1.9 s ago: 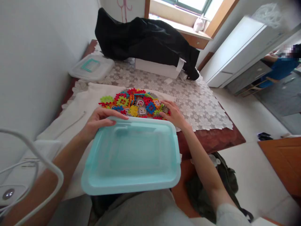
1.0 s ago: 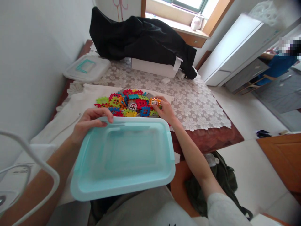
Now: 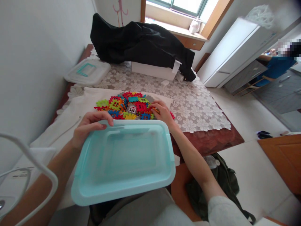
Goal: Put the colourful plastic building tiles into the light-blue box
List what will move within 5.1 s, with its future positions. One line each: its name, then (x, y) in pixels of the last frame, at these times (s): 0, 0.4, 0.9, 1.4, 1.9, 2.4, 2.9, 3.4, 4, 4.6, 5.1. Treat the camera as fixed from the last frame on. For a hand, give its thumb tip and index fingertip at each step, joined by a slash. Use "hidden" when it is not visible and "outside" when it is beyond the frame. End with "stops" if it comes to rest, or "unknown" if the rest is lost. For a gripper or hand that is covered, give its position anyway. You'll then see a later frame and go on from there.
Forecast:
light-blue plastic box: (126, 161) (127, 159) (132, 159) (119, 166) (119, 168) (122, 169) (121, 170) (122, 170) (122, 168) stops
red triangular tile: hidden (154, 107) (157, 123) (130, 150) stops
orange tile with square white window: (156, 110) (156, 110) (163, 120) (144, 146) (144, 146) (144, 146) (144, 146) (144, 146) (144, 146) hidden hidden
orange tile with arched white window: hidden hidden hidden hidden hidden hidden (154, 112) (152, 123) (146, 138) (128, 146) (128, 146)
blue square tile: hidden hidden hidden hidden (150, 115) (151, 113) (152, 109) (159, 119) (155, 131) (148, 142) (148, 142)
lime-green window tile: hidden hidden hidden hidden hidden hidden hidden hidden (151, 106) (154, 112) (153, 109)
left hand: (109, 127)/(110, 126) (109, 126)/(111, 124) (110, 128)/(114, 126) (111, 128)/(109, 128) (105, 133)/(105, 127) (104, 138)/(116, 132) (106, 138)/(116, 135) (106, 139)/(116, 135) (108, 138)/(117, 134) (105, 136)/(114, 132) (104, 136)/(115, 130)
right hand: (151, 109)/(148, 109) (152, 108)/(149, 108) (162, 120)/(154, 118) (150, 108)/(146, 107) (147, 114)/(146, 111) (146, 116)/(145, 112) (152, 110)/(154, 106) (162, 117)/(164, 112) (155, 132)/(156, 126) (148, 114)/(145, 108) (149, 113)/(149, 105)

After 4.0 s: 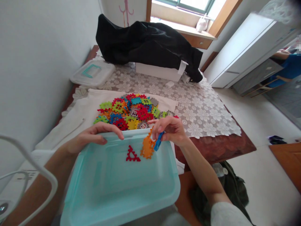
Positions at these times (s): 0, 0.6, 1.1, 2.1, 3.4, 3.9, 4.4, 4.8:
orange tile with arched white window: (149, 145) (129, 153) stops
blue square tile: (159, 141) (151, 152) stops
lime-green window tile: (156, 112) (158, 116) (157, 113) (142, 151) stops
red window tiles: hidden (147, 118) (147, 118) (152, 118) (150, 167) stops
lime-green window tile: hidden hidden hidden hidden hidden (157, 115) (160, 111) (132, 169)
left hand: (110, 144)/(119, 140) (107, 142)/(116, 137) (106, 142)/(118, 135) (107, 139)/(118, 133) (109, 139)/(119, 134) stops
right hand: (159, 141)/(160, 133) (152, 117)/(149, 111) (153, 117)/(153, 108) (152, 115)/(152, 114) (152, 118)/(152, 109) (153, 116)/(153, 117) (160, 111)/(161, 113) (153, 115)/(150, 113)

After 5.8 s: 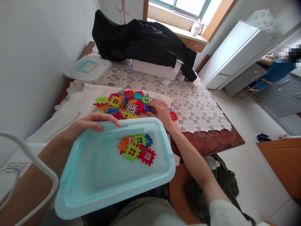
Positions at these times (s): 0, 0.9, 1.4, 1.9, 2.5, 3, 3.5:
blue window tile: (150, 109) (138, 146) stops
solid orange tile: hidden (150, 112) (152, 111) (153, 117) (147, 127) (137, 140) (137, 140)
right hand: (147, 113)/(146, 106) (151, 106)/(146, 107) (150, 111)/(149, 109) (157, 115)/(158, 112) (150, 126)/(143, 117) (150, 111)/(150, 103) (155, 109)/(152, 107)

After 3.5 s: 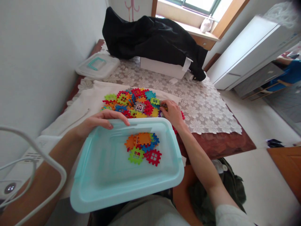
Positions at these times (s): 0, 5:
right hand: (162, 108)/(159, 105) (153, 113)/(152, 111)

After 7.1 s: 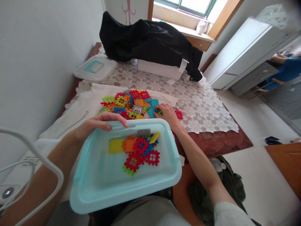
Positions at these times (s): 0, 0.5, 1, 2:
blue window tile: (158, 111) (159, 105) (155, 138) (155, 138)
right hand: (155, 113)/(153, 110) (163, 102)/(163, 101) (164, 112)/(159, 111) (154, 115)/(152, 111)

